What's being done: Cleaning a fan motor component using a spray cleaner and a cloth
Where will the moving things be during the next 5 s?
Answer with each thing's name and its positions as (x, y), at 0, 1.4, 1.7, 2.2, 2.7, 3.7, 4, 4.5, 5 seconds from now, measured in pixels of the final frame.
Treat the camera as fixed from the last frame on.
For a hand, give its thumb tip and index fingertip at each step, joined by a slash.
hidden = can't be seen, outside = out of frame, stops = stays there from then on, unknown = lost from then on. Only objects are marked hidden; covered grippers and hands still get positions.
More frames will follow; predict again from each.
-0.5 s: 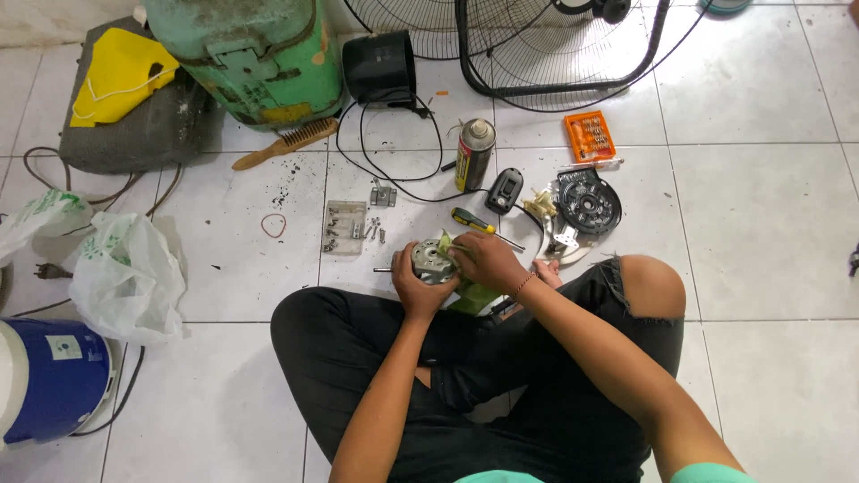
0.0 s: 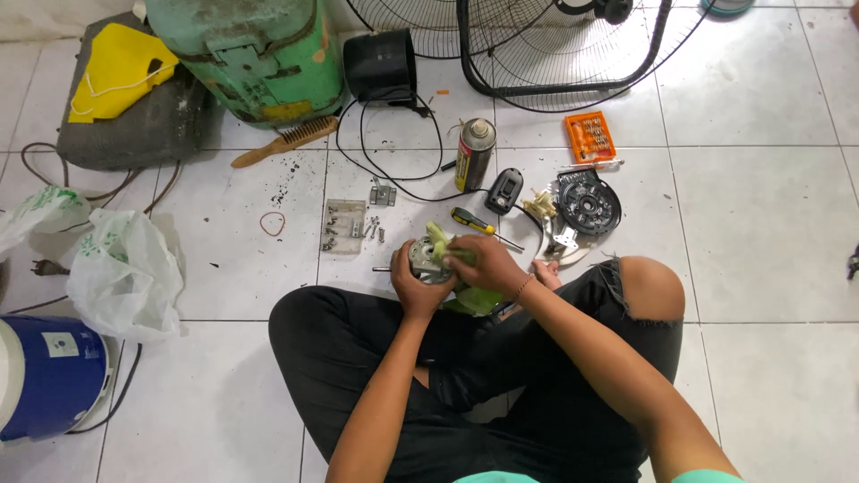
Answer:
left hand: (453, 265)/(418, 241) (435, 266)/(422, 241) (420, 256)/(416, 239) (444, 254)/(430, 230) (425, 246)/(427, 226) (453, 264)/(444, 234) (447, 269)/(447, 240) (425, 258)/(437, 239) (449, 266)/(445, 238)
right hand: (450, 261)/(447, 252) (443, 251)/(445, 245) (443, 258)/(445, 251) (444, 255)/(448, 251) (434, 262)/(447, 265) (446, 246)/(453, 253) (448, 241)/(455, 247) (448, 256)/(453, 258) (448, 246)/(454, 249)

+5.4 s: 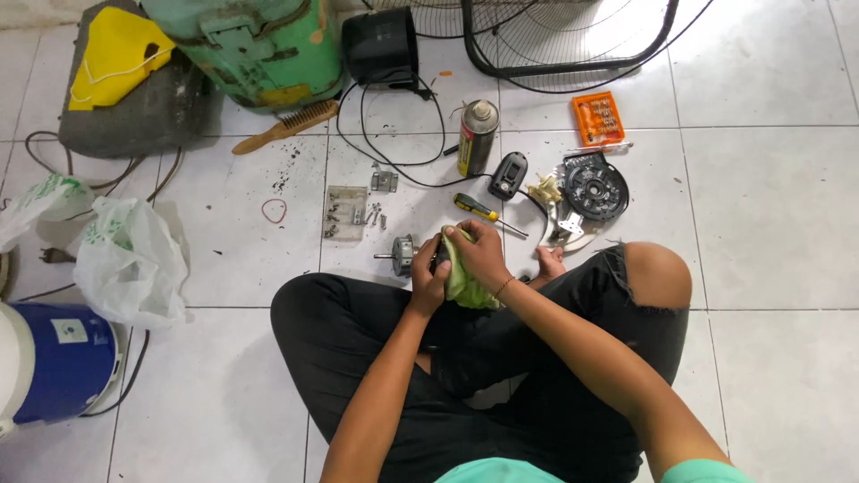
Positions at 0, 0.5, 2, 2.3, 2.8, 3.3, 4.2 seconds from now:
left hand: (449, 259)/(448, 229) (447, 246)/(440, 221) (473, 278)/(445, 230) (473, 279)/(444, 228) (476, 273)/(434, 227) (477, 271)/(446, 229) (398, 235)/(426, 229)
right hand: (447, 231)/(453, 237) (452, 228)/(451, 227) (450, 238)/(458, 238) (454, 229)/(458, 236) (452, 220)/(455, 226) (459, 226)/(468, 226) (463, 215)/(466, 219)

